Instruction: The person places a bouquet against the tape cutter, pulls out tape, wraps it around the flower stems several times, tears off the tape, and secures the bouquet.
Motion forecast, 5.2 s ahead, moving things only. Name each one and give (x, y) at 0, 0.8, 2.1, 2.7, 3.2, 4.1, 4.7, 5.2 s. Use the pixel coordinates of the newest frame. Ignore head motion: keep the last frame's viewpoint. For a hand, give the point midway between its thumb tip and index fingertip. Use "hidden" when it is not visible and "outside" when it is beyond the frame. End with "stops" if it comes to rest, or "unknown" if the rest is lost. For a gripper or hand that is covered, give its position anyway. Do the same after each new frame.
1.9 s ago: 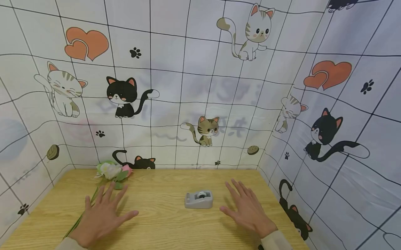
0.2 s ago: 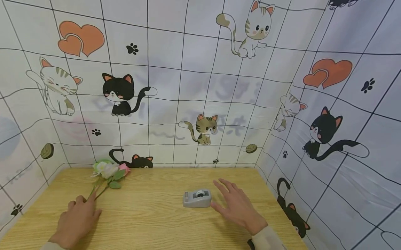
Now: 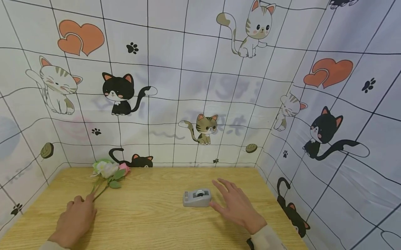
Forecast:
bouquet of white and pink artificial flowers: (103, 183) (103, 183) (106, 181) (117, 180) (123, 180) (135, 180) (144, 181) (151, 182)
left hand: (96, 203) (87, 208) (92, 210) (106, 207) (115, 205) (129, 205) (136, 205) (143, 206)
right hand: (214, 192) (210, 192) (206, 192) (204, 191) (201, 191) (196, 191) (194, 192) (191, 192)

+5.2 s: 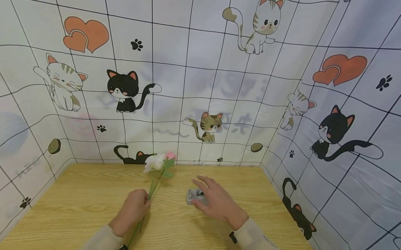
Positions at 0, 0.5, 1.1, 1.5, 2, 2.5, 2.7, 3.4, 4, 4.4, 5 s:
bouquet of white and pink artificial flowers: (155, 180) (163, 182) (168, 183) (172, 183) (171, 183) (169, 184) (169, 185) (169, 181) stops
left hand: (147, 204) (153, 206) (160, 207) (164, 207) (166, 208) (167, 206) (168, 205) (169, 205) (168, 197) (170, 197) (177, 194)
right hand: (194, 191) (191, 191) (188, 192) (185, 194) (182, 195) (181, 196) (182, 197) (184, 196) (189, 194) (192, 193) (197, 193)

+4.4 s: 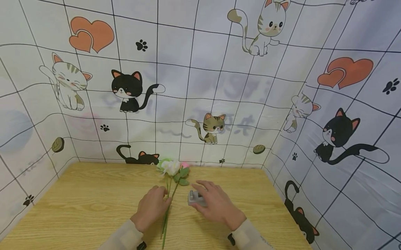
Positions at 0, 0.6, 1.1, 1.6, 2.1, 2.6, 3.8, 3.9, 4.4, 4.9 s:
left hand: (172, 197) (179, 195) (185, 194) (192, 194) (194, 193) stops
right hand: (194, 194) (199, 194) (202, 194) stops

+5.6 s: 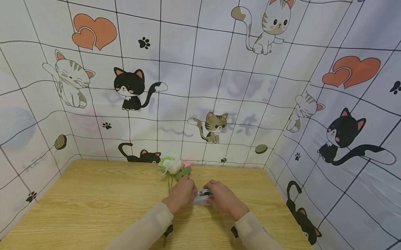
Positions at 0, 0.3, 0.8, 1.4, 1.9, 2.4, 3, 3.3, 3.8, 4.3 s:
left hand: (198, 191) (198, 192) (199, 192) (198, 191) (196, 190) (189, 189) (186, 188) (180, 188) (172, 186) (172, 187)

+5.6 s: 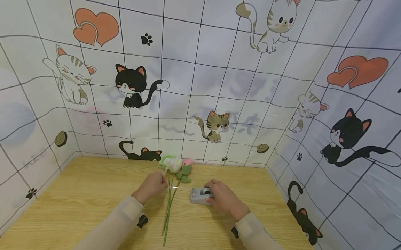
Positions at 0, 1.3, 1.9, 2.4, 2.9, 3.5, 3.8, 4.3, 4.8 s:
left hand: (168, 188) (168, 194) stops
right hand: (207, 193) (207, 194) (207, 194) (207, 194) (207, 194) (207, 194) (207, 193) (197, 194) (183, 203)

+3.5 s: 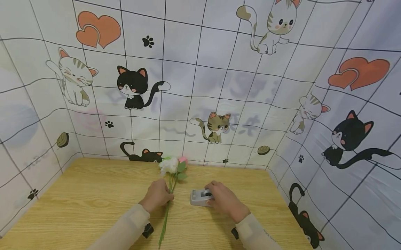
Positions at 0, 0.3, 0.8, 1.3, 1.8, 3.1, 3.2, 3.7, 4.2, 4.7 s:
left hand: (172, 199) (172, 197) (172, 197) (171, 196) (171, 196) (174, 193) (174, 192) (175, 189) (177, 187) (178, 187)
right hand: (208, 196) (207, 195) (198, 195) (183, 204) (173, 208) (170, 216) stops

